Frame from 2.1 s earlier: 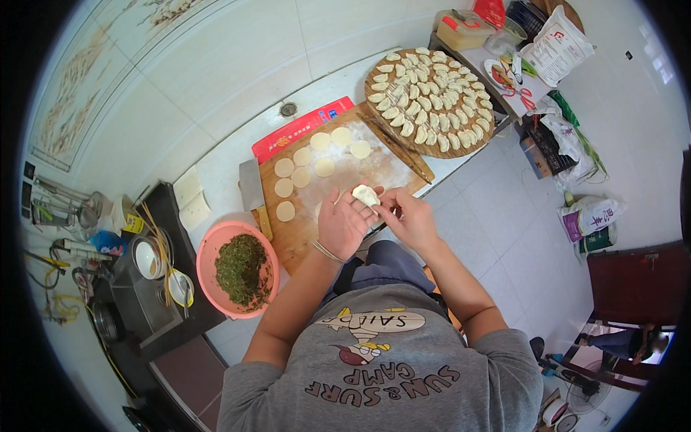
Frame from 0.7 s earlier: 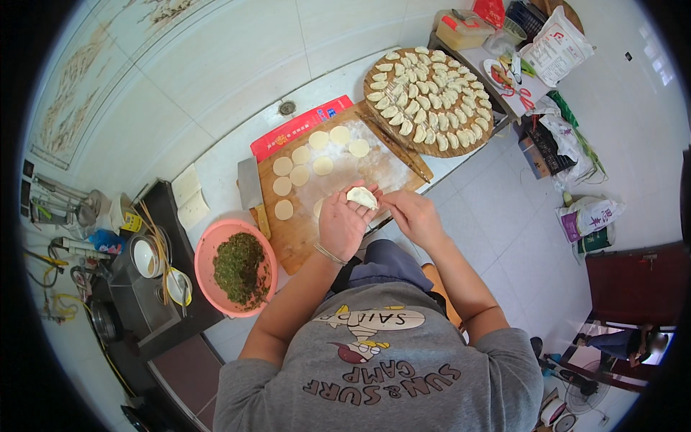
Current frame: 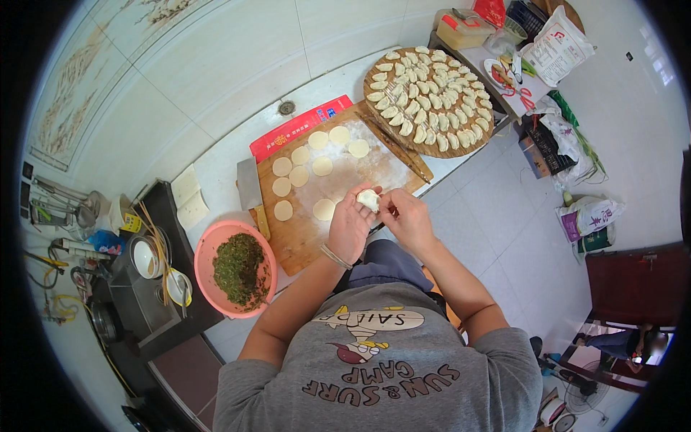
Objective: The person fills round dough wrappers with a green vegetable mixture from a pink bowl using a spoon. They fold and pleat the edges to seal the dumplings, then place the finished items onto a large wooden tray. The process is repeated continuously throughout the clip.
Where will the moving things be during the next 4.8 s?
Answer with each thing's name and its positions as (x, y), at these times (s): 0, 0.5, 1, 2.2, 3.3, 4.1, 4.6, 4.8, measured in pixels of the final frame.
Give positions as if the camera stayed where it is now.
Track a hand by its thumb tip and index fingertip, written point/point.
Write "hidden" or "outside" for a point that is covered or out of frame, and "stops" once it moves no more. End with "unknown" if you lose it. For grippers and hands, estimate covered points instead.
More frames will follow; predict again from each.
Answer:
pleated dumpling: (368, 200) (369, 204) (372, 204) (377, 211) (377, 215) (373, 221) (372, 224) (383, 208)
left hand: (346, 193)/(369, 185) (346, 193)/(373, 189) (350, 194)/(373, 189) (359, 197)/(381, 193) (362, 197)/(387, 199) (360, 195)/(386, 208) (361, 194)/(384, 213) (371, 181)/(392, 195)
right hand: (383, 211)/(385, 205) (389, 209)/(382, 205) (387, 209)/(386, 201) (388, 208)/(389, 205) (391, 207)/(386, 204) (387, 213)/(380, 207) (380, 217)/(375, 211) (390, 200)/(386, 190)

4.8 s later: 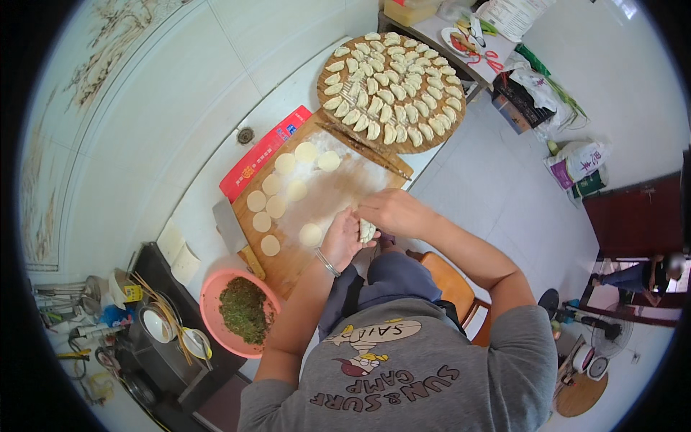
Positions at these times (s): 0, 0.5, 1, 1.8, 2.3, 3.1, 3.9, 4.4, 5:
pleated dumpling: (367, 229) (404, 155) (409, 123) (347, 47) (346, 50) (346, 50) (346, 50) hidden hidden
dumpling dough wrapper: (311, 234) (311, 234) (311, 234) (311, 234) (311, 234) (310, 236) (324, 238) (290, 301) (237, 361)
metal spoon: (277, 339) (277, 339) (277, 339) (277, 339) (277, 339) (277, 339) (277, 339) (274, 333) (270, 326)
left hand: (347, 206)/(373, 214) (390, 138)/(404, 145) (385, 115)/(393, 123) (347, 83)/(351, 86) (343, 92)/(346, 93) (307, 237)/(295, 236) (321, 236)/(321, 233) (291, 287)/(295, 278) (232, 353)/(236, 343)
right hand: (371, 223)/(365, 214) (403, 151)/(403, 139) (406, 122)/(404, 119) (354, 45)/(344, 43) (367, 55)/(361, 50) (358, 171)/(348, 163) (341, 235)/(342, 230) (299, 276)/(300, 276) (280, 327)/(277, 323)

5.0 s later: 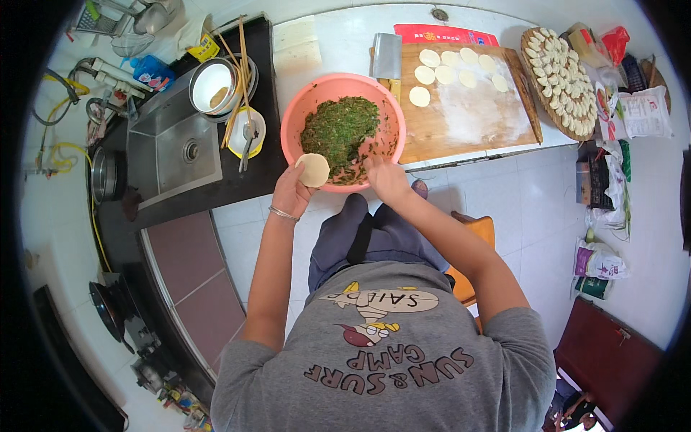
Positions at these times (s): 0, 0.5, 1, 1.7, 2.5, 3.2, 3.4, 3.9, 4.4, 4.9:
dumpling dough wrapper: (312, 170) (305, 181) (310, 175) (309, 177) (308, 171) (319, 155) (334, 147) (352, 142) (356, 141) (347, 147)
metal spoon: (365, 164) (359, 156) (358, 156) (356, 161) (361, 157) (374, 149) (377, 139) (380, 142) (382, 147) (397, 146)
left hand: (300, 163)/(310, 156) (295, 174)/(305, 167) (300, 169)/(311, 163) (298, 170)/(308, 164) (297, 165)/(308, 160) (303, 147)/(318, 142) (315, 138)/(332, 131) (330, 128)/(356, 127) (334, 127)/(364, 130) (330, 131)/(351, 129)
right hand: (373, 173)/(372, 167) (381, 162)/(374, 154) (375, 167)/(374, 166) (368, 170)/(368, 169) (376, 164)/(373, 163) (402, 154)/(399, 154) (405, 149)/(401, 149) (408, 155)/(402, 154) (414, 165)/(402, 153) (427, 163)/(418, 156)

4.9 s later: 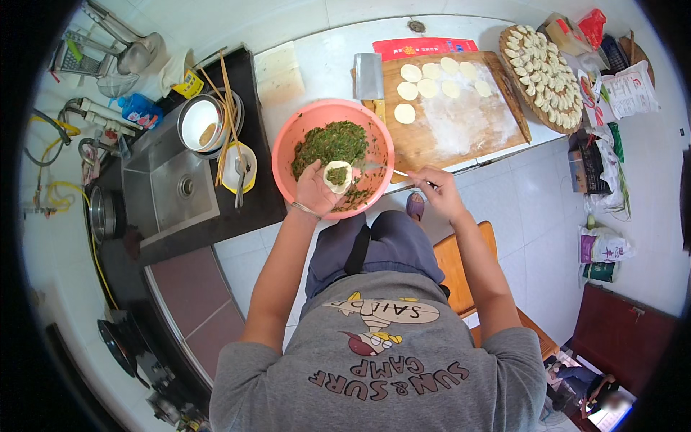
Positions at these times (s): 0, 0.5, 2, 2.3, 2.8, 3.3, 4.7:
dumpling dough wrapper: (338, 176) (312, 188) (318, 180) (320, 176) (315, 177) (312, 185) (334, 176)
metal spoon: (387, 168) (359, 178) (356, 161) (359, 160) (365, 166) (361, 174) (359, 185)
left hand: (320, 160)/(340, 155) (290, 176)/(307, 169) (295, 166)/(315, 161) (298, 162)/(318, 158) (295, 163)/(316, 160) (293, 172)/(308, 164) (310, 156)/(340, 155)
right hand: (418, 181)/(409, 175) (377, 185)/(377, 185) (385, 172)/(379, 171) (386, 173)/(381, 173) (390, 175)/(386, 173) (371, 189)/(371, 188) (395, 196)/(381, 187)

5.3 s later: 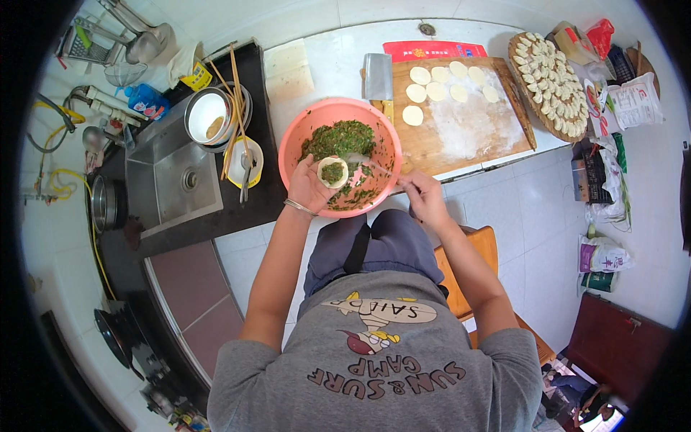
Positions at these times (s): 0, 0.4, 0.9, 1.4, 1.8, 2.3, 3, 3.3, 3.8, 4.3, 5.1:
dumpling dough wrapper: (333, 172) (346, 167) (438, 157) (517, 149) (531, 140) (548, 130) stops
metal spoon: (376, 166) (369, 172) (399, 176) (440, 182) stops
left hand: (310, 155)/(335, 152) (323, 150)/(350, 149) (417, 136)/(441, 141) (510, 131)/(516, 141) (523, 120)/(529, 132) (537, 106)/(545, 120) (541, 111)/(545, 124) stops
right hand: (406, 185)/(398, 177) (377, 188)/(375, 183) (454, 177)/(453, 171) (526, 154)/(530, 149) (542, 139)/(546, 134) (559, 141)/(561, 138) (556, 141)/(560, 138) stops

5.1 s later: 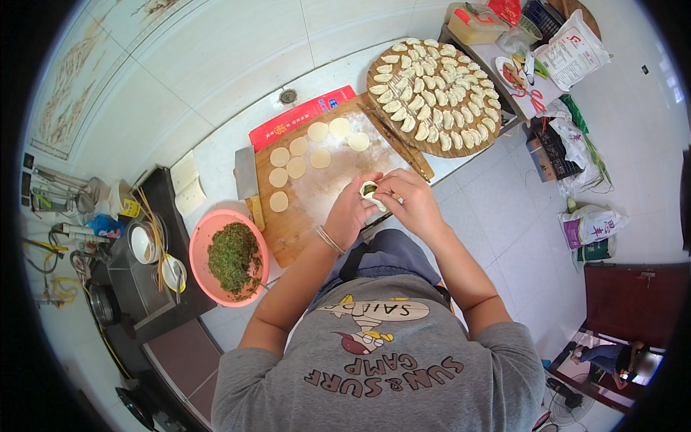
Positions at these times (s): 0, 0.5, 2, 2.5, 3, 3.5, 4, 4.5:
dumpling dough wrapper: (371, 194) (373, 200) (379, 205) (380, 205) (380, 200) (374, 183) (356, 177) (367, 175)
left hand: (353, 175)/(381, 176) (357, 179)/(380, 177) (354, 179)/(386, 187) (352, 174)/(390, 189) (351, 171)/(387, 181) (338, 167)/(377, 166) (318, 166)/(357, 159) (327, 165)/(368, 159)
right hand: (382, 196)/(384, 191) (380, 193)/(379, 186) (385, 191)/(380, 184) (385, 192)/(380, 185) (384, 185)/(380, 179) (390, 183)/(391, 175) (382, 193)/(378, 184) (384, 191)/(385, 187)

